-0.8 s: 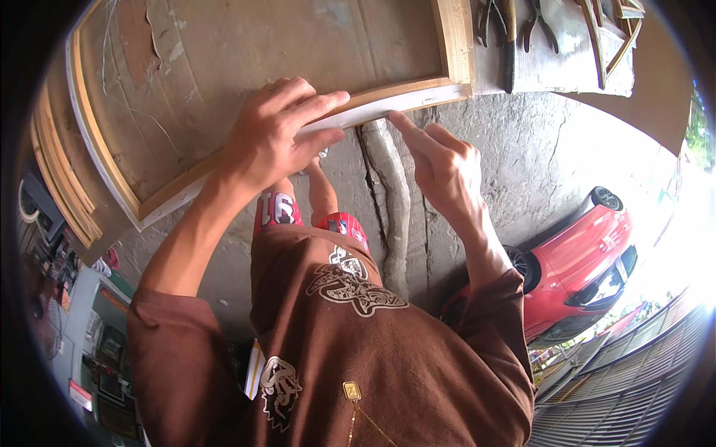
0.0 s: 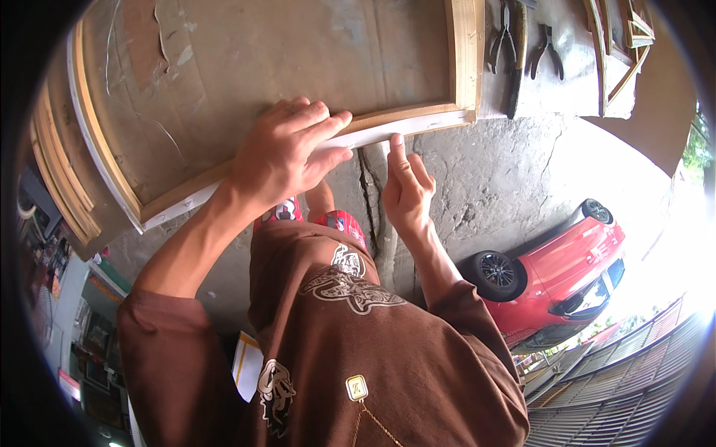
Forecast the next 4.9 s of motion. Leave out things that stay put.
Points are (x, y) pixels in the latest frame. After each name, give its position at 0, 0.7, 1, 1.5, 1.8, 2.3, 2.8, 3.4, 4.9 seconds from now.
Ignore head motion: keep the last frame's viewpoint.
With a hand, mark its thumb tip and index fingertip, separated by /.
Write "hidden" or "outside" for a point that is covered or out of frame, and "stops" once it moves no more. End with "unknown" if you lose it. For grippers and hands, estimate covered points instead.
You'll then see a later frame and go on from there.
right hand: (395, 164)/(393, 133) (379, 151)/(388, 131) (438, 147)/(440, 122) (455, 160)/(440, 126) (449, 161)/(435, 123) (433, 156)/(434, 120) (431, 146)/(440, 121) (470, 151)/(466, 116) (443, 130)/(457, 111)

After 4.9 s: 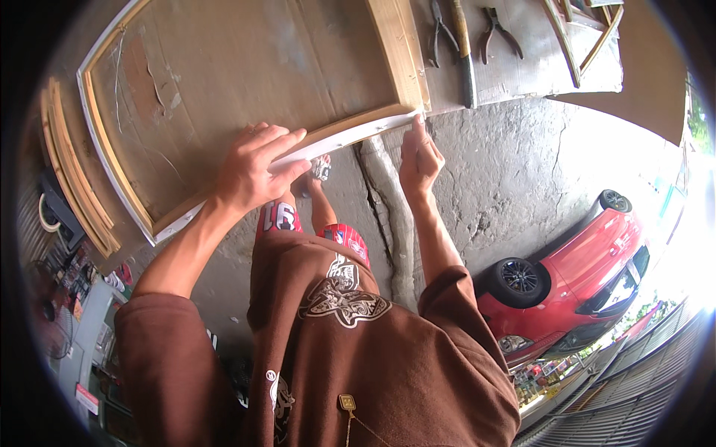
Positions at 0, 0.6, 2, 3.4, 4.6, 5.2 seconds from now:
dark metal pincer pliers: (441, 32) (441, 32) hidden (190, 244) (198, 231) (195, 232)
left hand: (303, 162)/(300, 132) (304, 160)/(298, 128) (153, 146)/(149, 133) (164, 144)/(156, 139) (166, 145)/(158, 137) (165, 148)/(158, 145)
right hand: (410, 135)/(418, 114) (455, 37)/(467, 33) (238, 232)/(249, 241) (196, 246)/(209, 251) (204, 231)/(216, 247) (200, 234)/(221, 244)

